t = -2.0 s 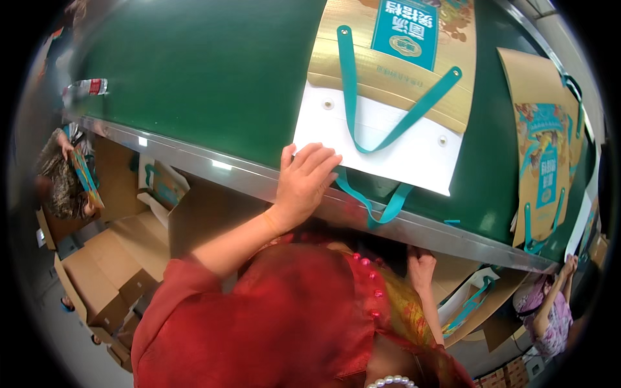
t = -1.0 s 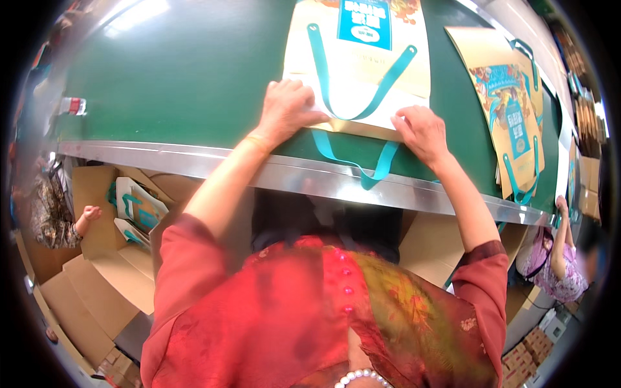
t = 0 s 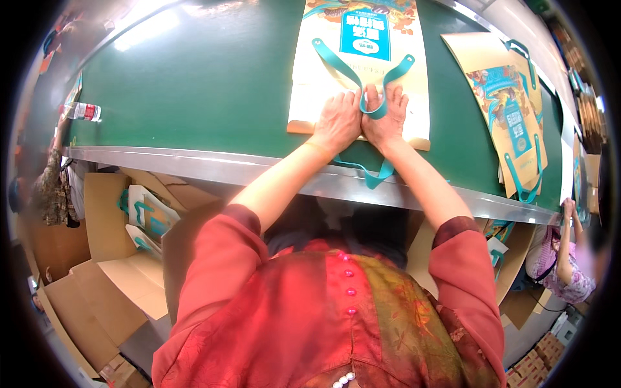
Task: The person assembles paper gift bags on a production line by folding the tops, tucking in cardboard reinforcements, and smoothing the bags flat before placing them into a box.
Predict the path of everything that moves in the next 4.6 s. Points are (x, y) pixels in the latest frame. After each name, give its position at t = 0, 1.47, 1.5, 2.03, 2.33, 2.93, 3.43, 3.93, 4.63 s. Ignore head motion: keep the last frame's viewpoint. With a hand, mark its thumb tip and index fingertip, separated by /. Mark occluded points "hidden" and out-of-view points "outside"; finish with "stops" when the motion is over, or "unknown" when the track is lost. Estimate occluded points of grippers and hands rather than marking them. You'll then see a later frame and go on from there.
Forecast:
gold gift bag with teal handles: (362, 60) (356, 83) (355, 83) (357, 80) (354, 89) (358, 90) (363, 81) (359, 78) (357, 78)
left hand: (359, 111)/(359, 100) (308, 153)/(302, 145) (307, 151)/(300, 144) (320, 122)/(313, 118) (315, 125)/(326, 110) (319, 95)/(326, 93) (327, 83)/(327, 70) (329, 134)/(338, 120) (339, 146)/(344, 112)
right hand: (366, 98)/(374, 91) (405, 170)/(410, 164) (405, 167)/(410, 162) (407, 138)/(410, 139) (403, 179)/(404, 177) (402, 181)/(403, 174) (405, 129)/(407, 133) (407, 126)/(415, 125) (382, 153)/(374, 128)

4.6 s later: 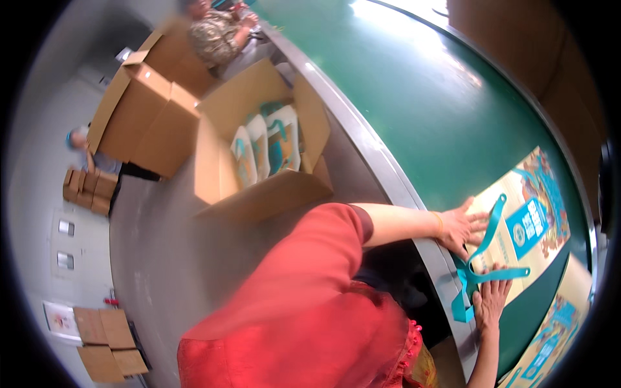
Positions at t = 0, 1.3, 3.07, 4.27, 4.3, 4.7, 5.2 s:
gold gift bag with teal handles: (514, 233) (518, 241) (513, 246) (527, 253) (531, 242) (520, 209) (522, 214)
left hand: (466, 262)/(488, 244) (448, 251)/(461, 244) (432, 268)/(430, 268) (459, 226)/(465, 223) (462, 225)/(468, 221) (476, 200)/(464, 188) (477, 235)/(490, 208)
right hand: (477, 292)/(487, 272) (483, 315)/(488, 313) (578, 251)/(586, 231) (505, 314)/(507, 306) (510, 310)/(511, 302) (524, 269)/(524, 275) (484, 263)/(510, 249)

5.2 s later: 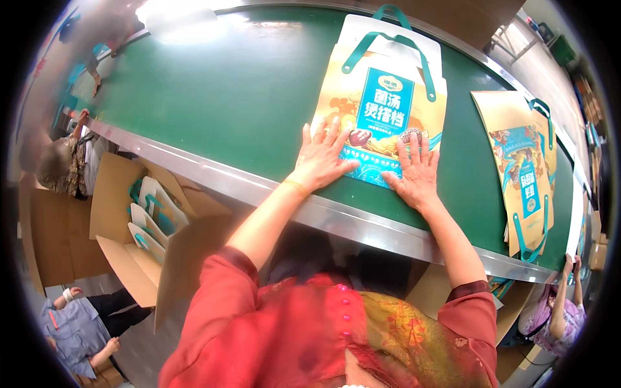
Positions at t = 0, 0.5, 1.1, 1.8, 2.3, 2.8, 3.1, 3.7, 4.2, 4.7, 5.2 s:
gold gift bag with teal handles: (385, 105) (386, 106) (406, 83) (400, 127) (404, 111) (376, 126) (376, 124) (378, 116) (377, 118) (379, 114) (381, 109)
left hand: (353, 159)/(348, 127) (356, 182)/(345, 129) (289, 102)/(314, 106) (325, 120)/(332, 97) (342, 134)/(357, 116) (309, 198)/(312, 186) (309, 190)/(314, 184) (331, 191)/(344, 185) (344, 174)/(338, 161) (336, 168)/(322, 152) (327, 164)/(316, 155)
right hand: (386, 174)/(401, 141) (441, 86)/(445, 91) (445, 130)/(443, 123) (459, 197)/(463, 186) (465, 168)/(465, 163) (424, 205)/(436, 182) (415, 213)/(413, 205) (410, 201)/(412, 199) (410, 193)/(419, 190) (378, 188)/(388, 199) (401, 191)/(413, 206)

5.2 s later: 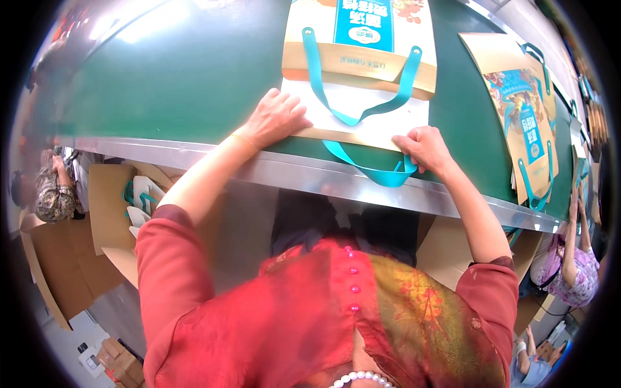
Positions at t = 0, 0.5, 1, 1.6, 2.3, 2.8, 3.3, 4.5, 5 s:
gold gift bag with teal handles: (360, 56) (357, 45) (357, 49) (362, 49) (357, 36) (374, 41) (373, 38) (358, 48) (377, 102)
left hand: (311, 122)/(297, 114) (303, 135)/(320, 124) (315, 122)/(317, 118) (324, 75)/(325, 73) (326, 76)/(319, 67) (354, 97)/(354, 81) (361, 97)/(360, 75) (327, 106)/(326, 87) (294, 132)/(319, 150)
right hand: (395, 141)/(410, 155) (387, 111)/(403, 126) (381, 54)/(382, 28) (396, 97)/(397, 94) (394, 90)/(397, 90) (366, 124)/(355, 89) (383, 113)/(374, 87) (436, 102)/(431, 107) (433, 156)/(437, 145)

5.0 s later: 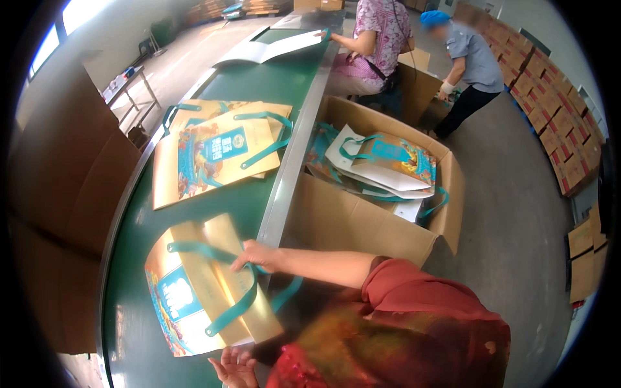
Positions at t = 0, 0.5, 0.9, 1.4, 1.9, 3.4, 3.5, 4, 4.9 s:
gold gift bag with teal handles: (206, 289) (235, 248) (362, 150) (361, 149) hidden hidden hidden hidden hidden
gold gift bag with teal handles: (215, 155) (215, 155) (215, 155) (215, 155) (221, 145) (189, 301) (189, 299) (197, 304) (176, 291)
left hand: (212, 357)/(229, 343) (224, 310)/(204, 305) (332, 232)/(324, 214) (282, 270)/(272, 263) (265, 314)/(258, 312) (174, 338)/(169, 335) (140, 332)/(135, 328) (185, 334)/(169, 327) (210, 343)/(212, 343)
right hand: (232, 267)/(229, 257) (302, 217)/(289, 207) (406, 156)/(403, 152) (378, 122)/(382, 111) (263, 124)/(264, 121) (235, 261)/(221, 269) (236, 260)/(223, 272) (250, 292)/(234, 293) (222, 287)/(224, 285)

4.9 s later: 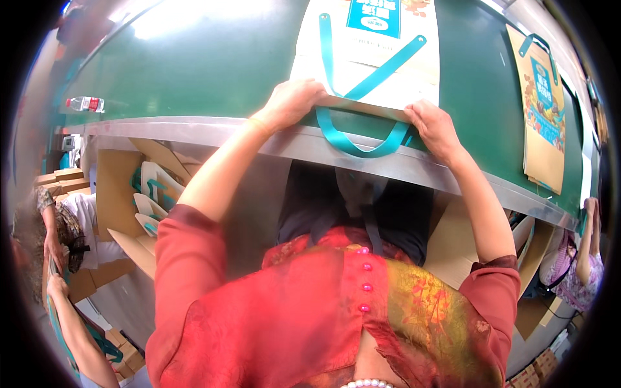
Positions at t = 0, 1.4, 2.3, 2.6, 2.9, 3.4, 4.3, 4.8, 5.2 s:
left hand: (320, 95)/(319, 97) (358, 103)/(347, 90) (339, 101)/(319, 65) (310, 100)/(315, 90) (343, 105)/(336, 105) (339, 108)/(323, 102) (303, 103)/(298, 101) (314, 78)/(315, 76) (315, 78)/(315, 70)
right hand: (411, 114)/(412, 115) (369, 143)/(382, 113) (384, 169)/(406, 126) (384, 163)/(406, 124) (392, 145)/(404, 125) (382, 125)/(393, 119) (428, 134)/(422, 125) (418, 102)/(431, 112) (412, 104)/(422, 106)

